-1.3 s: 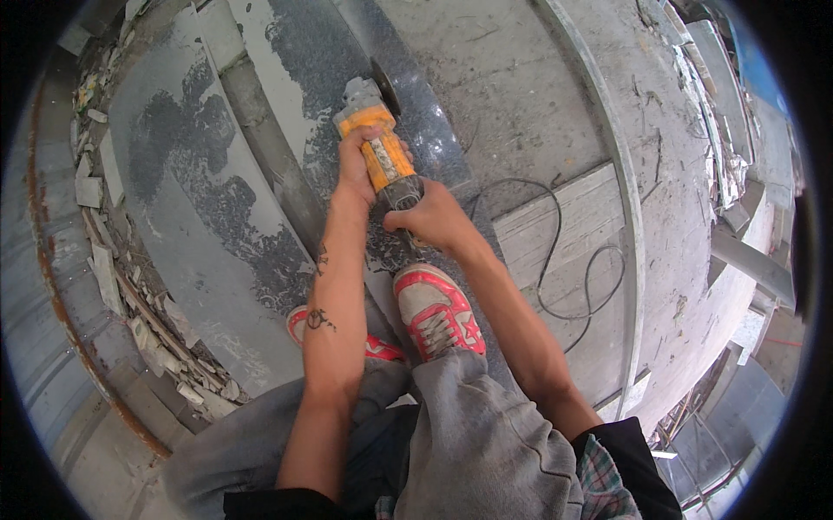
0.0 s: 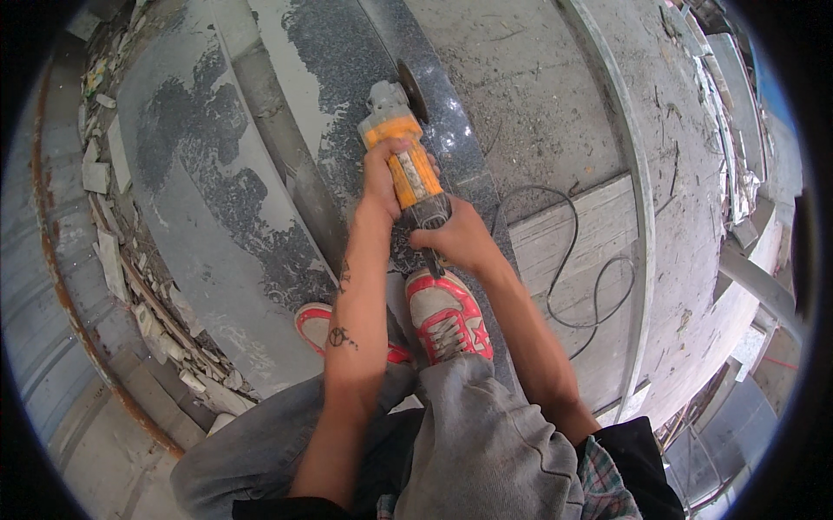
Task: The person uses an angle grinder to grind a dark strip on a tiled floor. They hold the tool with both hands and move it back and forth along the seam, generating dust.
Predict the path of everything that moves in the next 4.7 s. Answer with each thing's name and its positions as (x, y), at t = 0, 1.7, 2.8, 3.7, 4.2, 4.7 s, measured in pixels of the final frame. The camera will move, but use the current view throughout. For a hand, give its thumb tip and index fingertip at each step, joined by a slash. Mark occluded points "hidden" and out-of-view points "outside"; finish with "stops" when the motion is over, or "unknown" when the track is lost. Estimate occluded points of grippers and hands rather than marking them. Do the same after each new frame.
yellow angle grinder: (405, 164) (403, 165) (411, 183) (412, 184) (405, 166) (415, 187)
left hand: (403, 141)/(421, 142) (404, 144)/(422, 144) (408, 160)/(427, 161) (412, 163)/(430, 165) (405, 147)/(423, 147) (415, 165)/(433, 166)
right hand: (416, 239)/(427, 215) (418, 241)/(429, 220) (426, 257)/(435, 233) (426, 260)/(434, 235) (418, 242)/(429, 221) (427, 260)/(437, 237)

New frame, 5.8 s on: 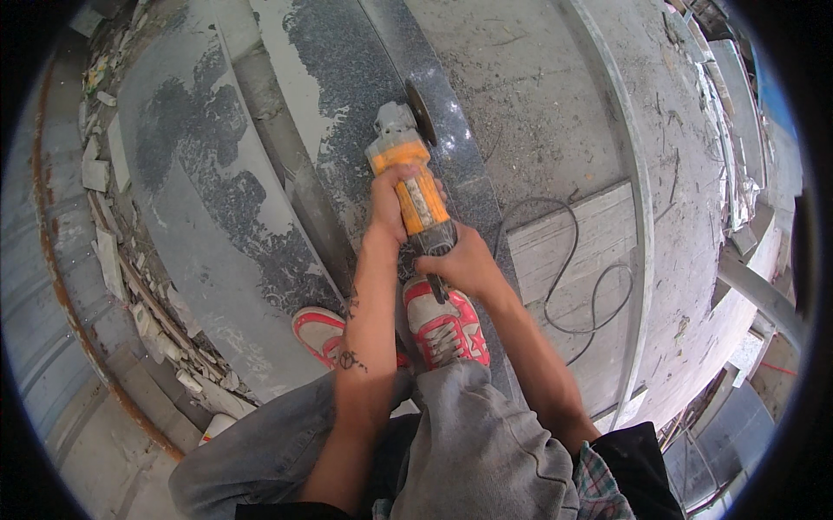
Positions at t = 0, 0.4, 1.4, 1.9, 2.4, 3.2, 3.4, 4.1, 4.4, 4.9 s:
yellow angle grinder: (410, 190) (407, 182) (414, 193) (409, 180) (419, 201) (421, 208) (412, 189) (414, 194) (416, 200) (411, 185)
left hand: (410, 167)/(428, 167) (408, 161)/(427, 161) (412, 171)/(430, 172) (409, 159)/(426, 158) (417, 180)/(434, 179) (419, 188)/(436, 186) (412, 169)/(430, 167) (414, 173)/(433, 174) (415, 180)/(432, 179) (410, 167)/(430, 169)
right hand: (423, 263)/(433, 240) (422, 258)/(432, 236) (424, 268)/(435, 244) (422, 256)/(430, 236) (427, 275)/(438, 252) (429, 281)/(441, 258) (424, 263)/(434, 245) (425, 268)/(436, 249) (426, 275)/(438, 254) (422, 264)/(432, 246)

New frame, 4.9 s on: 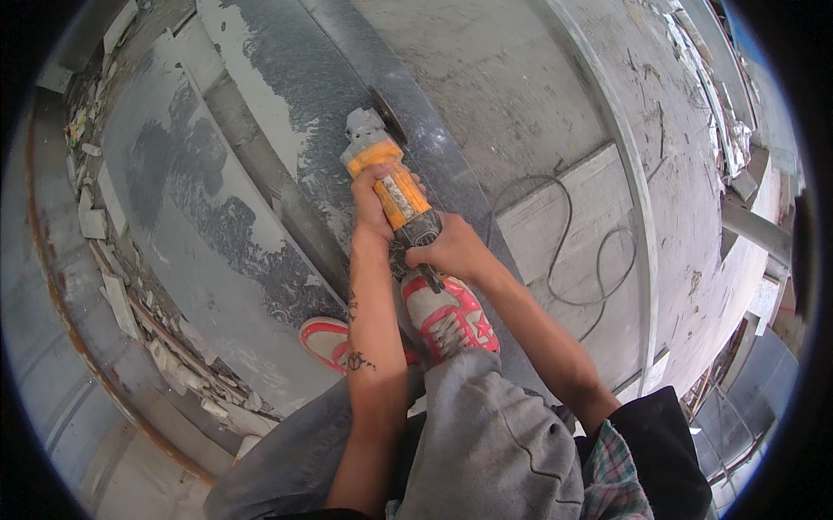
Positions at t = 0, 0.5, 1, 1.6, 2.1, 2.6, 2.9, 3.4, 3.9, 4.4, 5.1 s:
yellow angle grinder: (389, 185) (391, 192) (404, 211) (407, 211) (396, 201) (392, 192) (407, 214) (400, 206) (396, 195) (409, 217) (397, 201)
left hand: (385, 167)/(406, 166) (389, 174)/(409, 172) (402, 193)/(419, 187) (402, 192)/(419, 186) (393, 182)/(411, 179) (388, 173)/(409, 171) (403, 195)/(420, 189) (397, 188)/(415, 184) (393, 177)/(409, 171) (406, 200)/(423, 194) (395, 181)/(413, 177)
right hand: (411, 260)/(421, 241) (415, 266)/(425, 247) (424, 284)/(436, 258) (427, 283)/(436, 259) (419, 276)/(431, 253) (416, 266)/(424, 246) (427, 286)/(437, 262) (422, 278)/(433, 256) (417, 268)/(427, 249) (431, 289)/(439, 265) (421, 275)/(431, 255)

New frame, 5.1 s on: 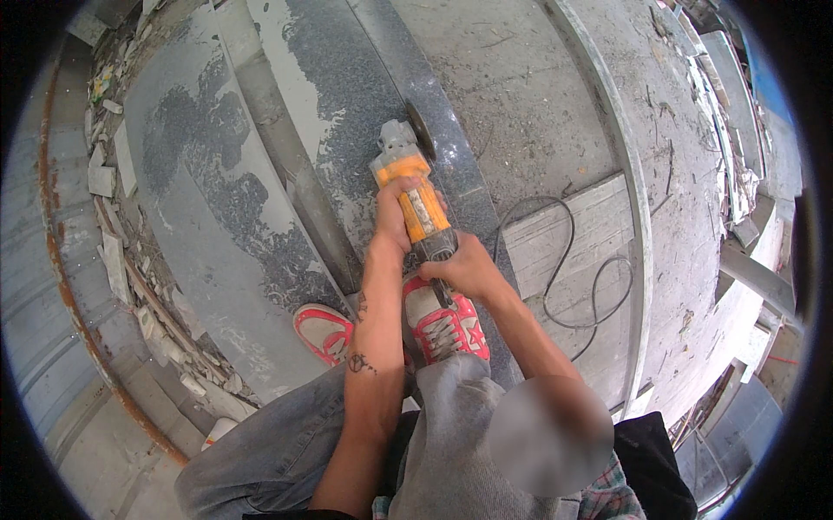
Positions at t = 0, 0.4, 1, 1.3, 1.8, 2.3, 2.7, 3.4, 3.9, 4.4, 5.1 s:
yellow angle grinder: (413, 199) (419, 212) (425, 222) (413, 201) (421, 212) (426, 228) (418, 203) (419, 210) (422, 219) (432, 238) (432, 239)
left hand: (413, 180)/(430, 179) (420, 191)/(436, 191) (424, 203)/(441, 202) (413, 181)/(430, 183) (420, 194)/(436, 195) (427, 207)/(443, 207) (417, 184)/(435, 186) (421, 192)/(436, 193) (423, 199)/(439, 199) (430, 218)/(446, 217) (431, 218)/(448, 217)
right hand: (426, 273)/(437, 257) (432, 282)/(441, 264) (434, 291)/(446, 271) (426, 273)/(438, 257) (431, 283)/(441, 264) (440, 297)/(448, 275) (427, 275)/(439, 259) (431, 281)/(443, 266) (434, 287)/(445, 269) (441, 305)/(452, 286) (441, 308)/(452, 287)

